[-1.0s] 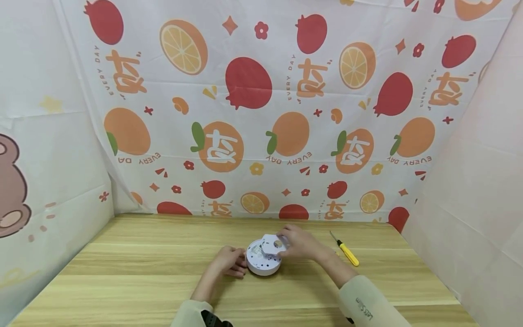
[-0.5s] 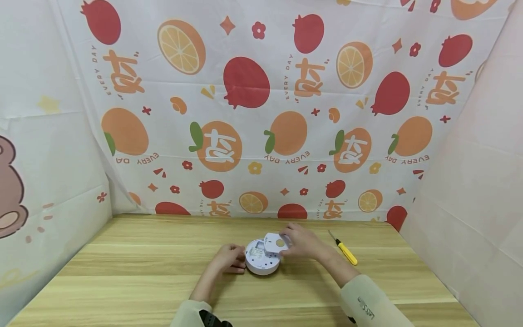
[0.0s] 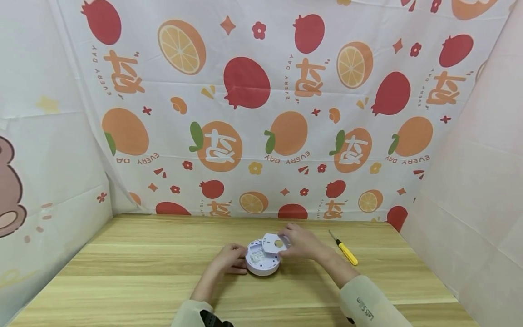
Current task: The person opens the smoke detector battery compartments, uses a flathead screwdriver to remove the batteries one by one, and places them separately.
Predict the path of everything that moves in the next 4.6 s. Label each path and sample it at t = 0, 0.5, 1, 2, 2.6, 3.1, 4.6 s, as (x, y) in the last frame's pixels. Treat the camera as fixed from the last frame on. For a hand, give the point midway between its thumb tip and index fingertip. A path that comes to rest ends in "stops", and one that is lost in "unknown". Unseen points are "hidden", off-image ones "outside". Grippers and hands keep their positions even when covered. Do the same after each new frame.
white smoke detector back cover plate: (275, 243) (265, 251) (267, 246) (263, 253) (264, 253) (263, 253) (268, 257)
right hand: (264, 247) (255, 253) (256, 250) (251, 253) (262, 257) (261, 256) (256, 249)

